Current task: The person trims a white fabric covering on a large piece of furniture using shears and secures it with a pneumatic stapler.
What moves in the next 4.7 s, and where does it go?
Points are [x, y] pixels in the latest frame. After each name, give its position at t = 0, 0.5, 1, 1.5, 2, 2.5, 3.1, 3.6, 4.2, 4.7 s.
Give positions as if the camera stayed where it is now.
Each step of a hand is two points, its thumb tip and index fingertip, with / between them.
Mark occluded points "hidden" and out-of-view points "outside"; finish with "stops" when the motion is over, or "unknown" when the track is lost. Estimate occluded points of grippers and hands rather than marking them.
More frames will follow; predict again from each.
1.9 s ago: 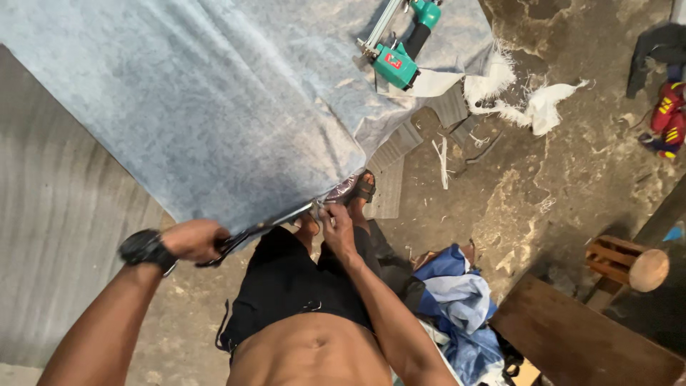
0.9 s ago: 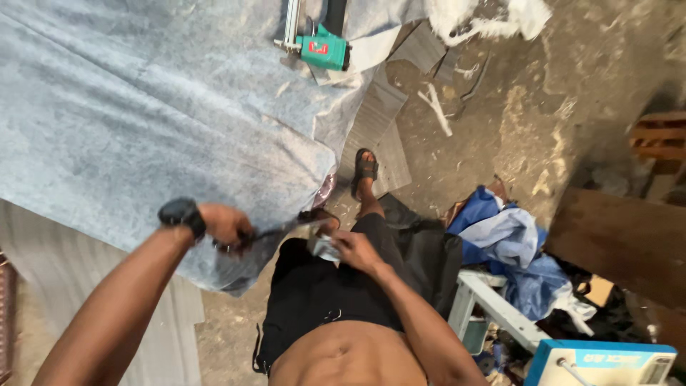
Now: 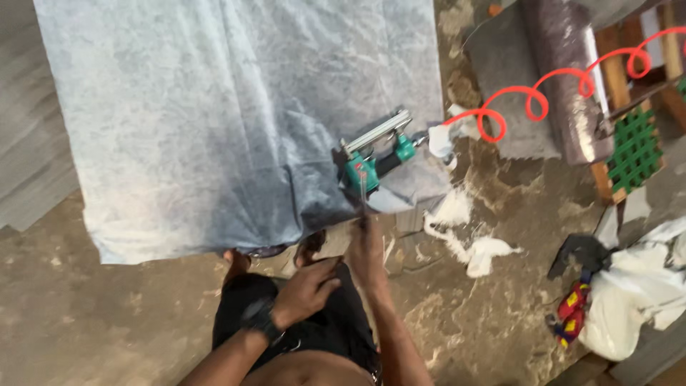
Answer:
black shears: [363, 212] [425, 180] stops
large bluish-white fabric covering: [252, 107] [252, 107] [155, 142] [163, 179] [161, 201] [147, 194] [88, 202] [71, 203] [59, 206] [53, 212]
left hand: [331, 287]/[338, 265] [205, 326]/[198, 312] [215, 243]/[214, 226] [218, 246]/[217, 240] [152, 262]/[150, 244] [131, 257]/[133, 248] [122, 254]/[118, 239] [115, 257]/[112, 242] [124, 262]/[119, 248] [113, 267]/[109, 258]
right hand: [353, 231]/[360, 218] [433, 168]/[446, 171] [230, 250]/[225, 239] [235, 251]/[228, 246] [245, 246]/[233, 243] [227, 242]/[224, 239] [152, 267]/[150, 253] [126, 255]/[121, 249] [120, 258]/[108, 257] [125, 260]/[113, 260]

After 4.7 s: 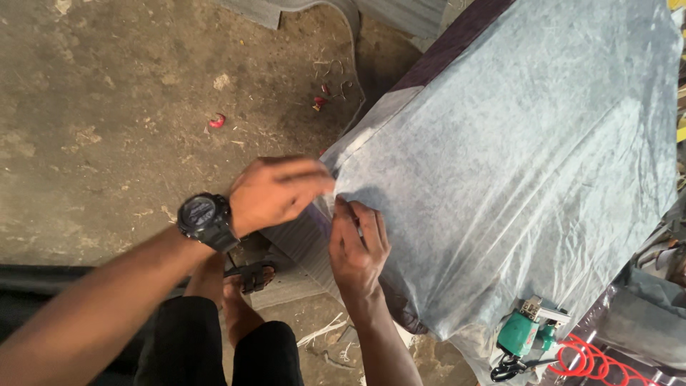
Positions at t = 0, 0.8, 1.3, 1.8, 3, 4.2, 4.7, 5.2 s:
large bluish-white fabric covering: [520, 177] [524, 210] [520, 220] [516, 210] [487, 225] [479, 227] [498, 226] [517, 209]
left hand: [316, 196]/[337, 190] [315, 216]/[346, 205] [329, 220]/[346, 210] [312, 239]/[354, 227] [388, 295]/[403, 292] [383, 292]/[400, 290] [393, 301]/[414, 298] [392, 312]/[403, 305]
right hand: [343, 208]/[341, 199] [387, 267]/[399, 254] [389, 272]/[391, 267] [399, 295]/[411, 286] [415, 322]/[428, 315] [411, 328]/[418, 322] [415, 359]/[429, 346] [413, 340]/[434, 322]

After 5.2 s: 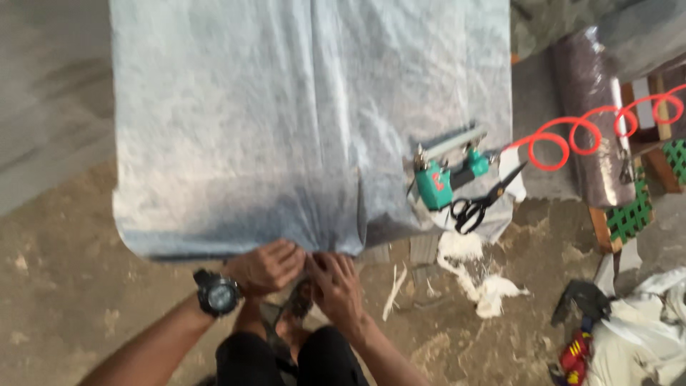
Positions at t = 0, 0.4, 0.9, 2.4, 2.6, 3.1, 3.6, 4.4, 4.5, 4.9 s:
teal pneumatic stapler with red hose: [450, 172] [450, 172] [452, 168] [76, 382] [75, 322] [94, 291] [97, 291] [123, 301] [122, 301] [134, 298]
large bluish-white fabric covering: [311, 107] [316, 81] [334, 75] [300, 89] [276, 112] [268, 134] stops
left hand: [294, 269]/[300, 256] [261, 280]/[282, 255] [228, 293]/[222, 256] [97, 353]/[101, 362] [103, 316]/[97, 329] [86, 318]/[77, 288] [77, 330]/[79, 275] [122, 338]/[115, 304] [129, 331]/[118, 305] [161, 312]/[146, 308]
right hand: [314, 277]/[309, 254] [300, 293]/[302, 261] [456, 201]/[456, 173] [175, 265]/[141, 246] [170, 270]/[139, 249] [174, 273]/[151, 259] [166, 273]/[154, 262] [173, 271]/[151, 258] [173, 272]/[152, 258] [209, 275]/[184, 255]

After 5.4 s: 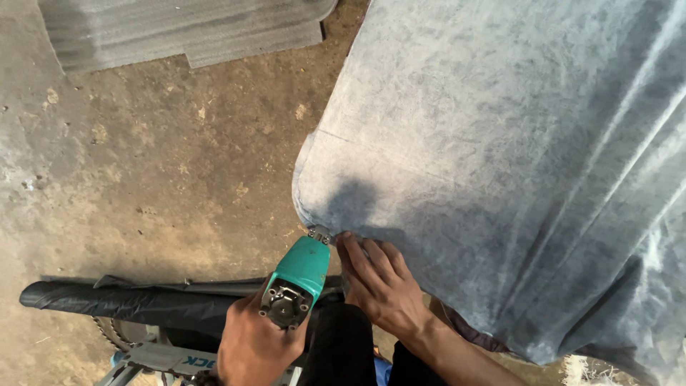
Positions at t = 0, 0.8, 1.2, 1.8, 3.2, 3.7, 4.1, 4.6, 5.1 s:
teal pneumatic stapler with red hose: [295, 283] [296, 285] [312, 294] [337, 307] [372, 329] [387, 338] [400, 348] [399, 347] [413, 359]
large bluish-white fabric covering: [520, 155] [519, 160] [522, 164] [528, 171] [541, 177] [542, 184] [546, 187] [551, 190] [543, 194]
left hand: [303, 305]/[294, 290] [306, 308]/[294, 305] [320, 313]/[311, 301] [345, 328]/[338, 303] [379, 348]/[378, 319] [394, 359]/[393, 326] [405, 369]/[402, 340] [403, 371]/[399, 345] [419, 377]/[415, 347]
right hand: [358, 277]/[344, 246] [362, 281]/[348, 250] [364, 282]/[356, 263] [382, 290]/[370, 273] [416, 311]/[408, 293] [436, 321]/[427, 301] [449, 323]/[443, 305] [456, 329]/[449, 311] [467, 334]/[458, 316]

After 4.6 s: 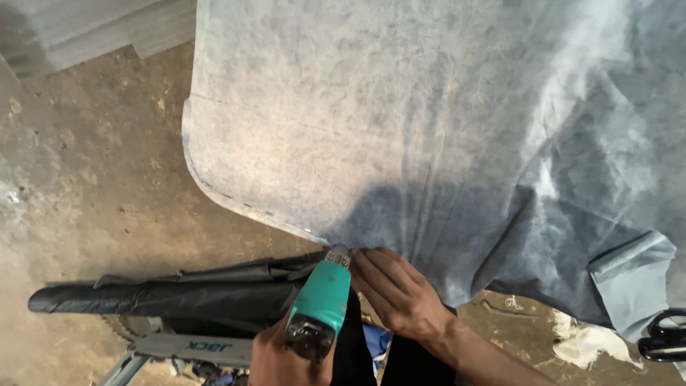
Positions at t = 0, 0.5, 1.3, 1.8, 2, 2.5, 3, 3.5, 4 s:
black shears: [667, 338] [667, 338] [667, 338] [667, 338] outside outside outside outside outside
teal pneumatic stapler with red hose: [319, 306] [330, 315] [296, 342] [382, 383] [381, 345] [380, 381] outside outside outside
large bluish-white fabric covering: [450, 129] [445, 134] [476, 124] [556, 49] [556, 49] [556, 49] [556, 49] [606, 55] [661, 29]
left hand: [323, 327]/[319, 304] [336, 331]/[333, 304] [328, 352]/[301, 324] outside/[376, 353] [354, 330]/[381, 315] [360, 367]/[374, 368] outside outside outside
right hand: [362, 281]/[352, 263] [375, 285]/[363, 268] [418, 325]/[404, 304] outside/[674, 369] outside outside outside outside outside

